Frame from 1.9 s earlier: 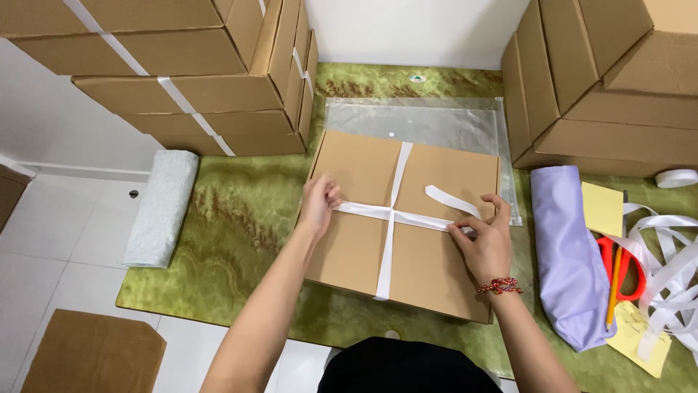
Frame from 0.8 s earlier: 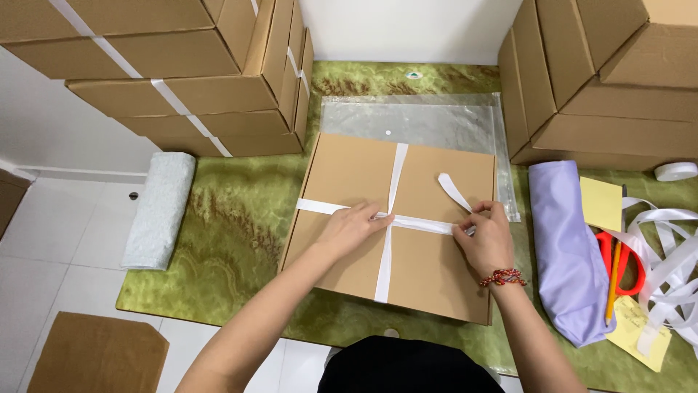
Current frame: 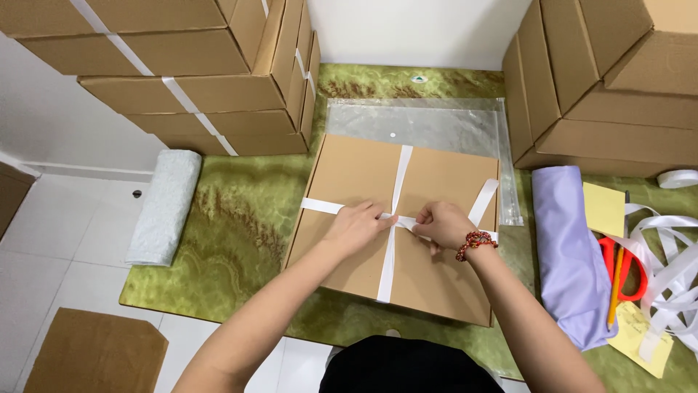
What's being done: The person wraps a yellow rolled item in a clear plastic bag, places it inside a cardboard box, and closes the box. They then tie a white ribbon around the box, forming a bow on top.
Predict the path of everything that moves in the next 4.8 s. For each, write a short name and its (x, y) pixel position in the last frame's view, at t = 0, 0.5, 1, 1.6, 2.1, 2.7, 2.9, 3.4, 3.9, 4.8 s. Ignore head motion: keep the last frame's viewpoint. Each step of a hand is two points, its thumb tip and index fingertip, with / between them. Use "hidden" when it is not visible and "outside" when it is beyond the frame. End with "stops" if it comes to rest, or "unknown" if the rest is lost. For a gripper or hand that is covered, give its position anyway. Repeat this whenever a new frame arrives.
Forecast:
left hand: (381, 222)/(395, 222) (384, 224)/(394, 221) (378, 222)/(393, 227) (376, 223)/(385, 227) (392, 218)/(380, 228) (380, 223)/(374, 228) (377, 224)/(371, 228) (377, 224)/(373, 227) (373, 222)/(371, 231) (377, 216)/(378, 228)
right hand: (415, 233)/(423, 228) (411, 234)/(395, 220) (414, 237)/(395, 222) (412, 237)/(391, 227) (410, 238)/(392, 223) (405, 241)/(389, 219) (409, 242)/(390, 218) (411, 245)/(389, 223) (417, 246)/(394, 225) (414, 245)/(391, 229)

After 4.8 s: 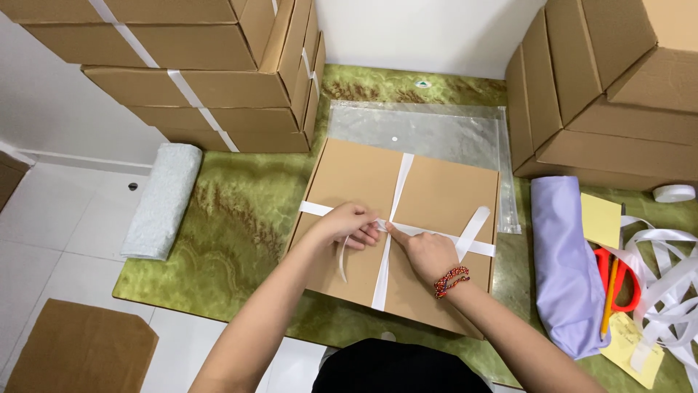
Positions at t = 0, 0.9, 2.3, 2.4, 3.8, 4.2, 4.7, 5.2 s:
left hand: (375, 215)/(376, 228) (390, 227)/(390, 234) (387, 223)/(390, 228) (389, 223)/(392, 228) (387, 232)/(391, 224) (382, 234)/(390, 223) (390, 228)/(385, 214) (379, 220)/(376, 211)
right hand: (412, 245)/(389, 228) (408, 242)/(396, 242) (481, 261)/(474, 261) (505, 278)/(503, 279) (391, 232)/(385, 217) (395, 231)/(398, 214) (394, 229)/(401, 224) (394, 227)/(401, 224)

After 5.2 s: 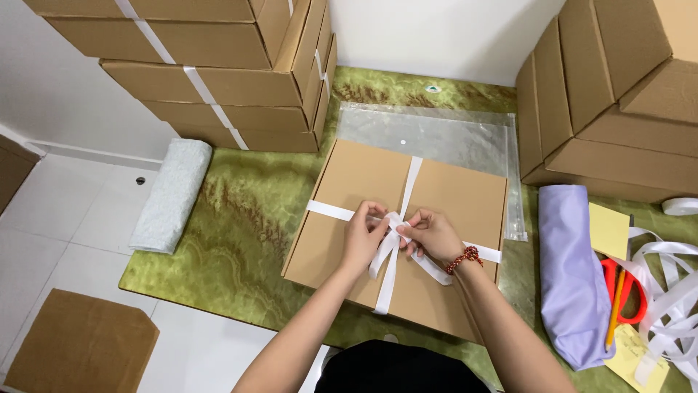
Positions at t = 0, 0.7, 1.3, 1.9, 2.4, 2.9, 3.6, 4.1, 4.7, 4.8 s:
white ribbon: (395, 227) (400, 228) (403, 226) (378, 229) (389, 229) (393, 227) (392, 224) (396, 226) stops
left hand: (386, 223)/(384, 214) (399, 223)/(395, 213) (395, 229)/(396, 223) (371, 210)/(370, 195) (370, 226)/(374, 221) (379, 216)/(377, 214) (354, 214)/(351, 211) (380, 233)/(373, 237) (393, 265)/(392, 259) (396, 263)/(395, 258)
right hand: (401, 230)/(408, 228) (402, 229)/(408, 227) (407, 220)/(412, 219) (402, 242)/(408, 236) (419, 239)/(419, 237) (437, 230)/(436, 228) (454, 228)/(456, 228) (450, 236)/(452, 231) (425, 235)/(424, 230) (424, 233)/(423, 228)

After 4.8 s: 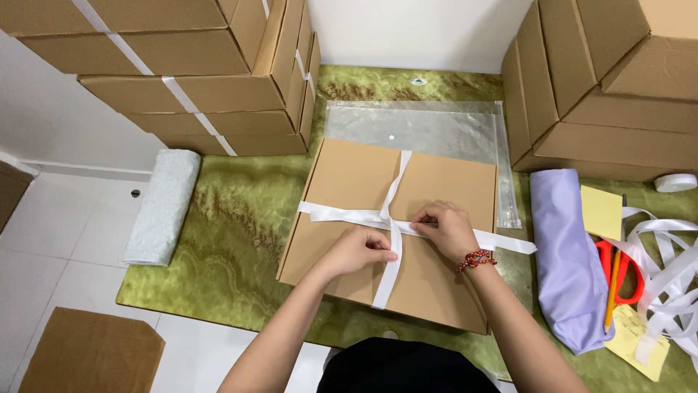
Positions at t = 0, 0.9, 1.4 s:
white ribbon: (390, 224) (402, 208) (410, 209)
left hand: (391, 262)/(389, 257) (414, 276)/(415, 267) (415, 259)/(416, 252)
right hand: (417, 229)/(417, 224) (412, 214)/(415, 211) (410, 217)/(413, 210)

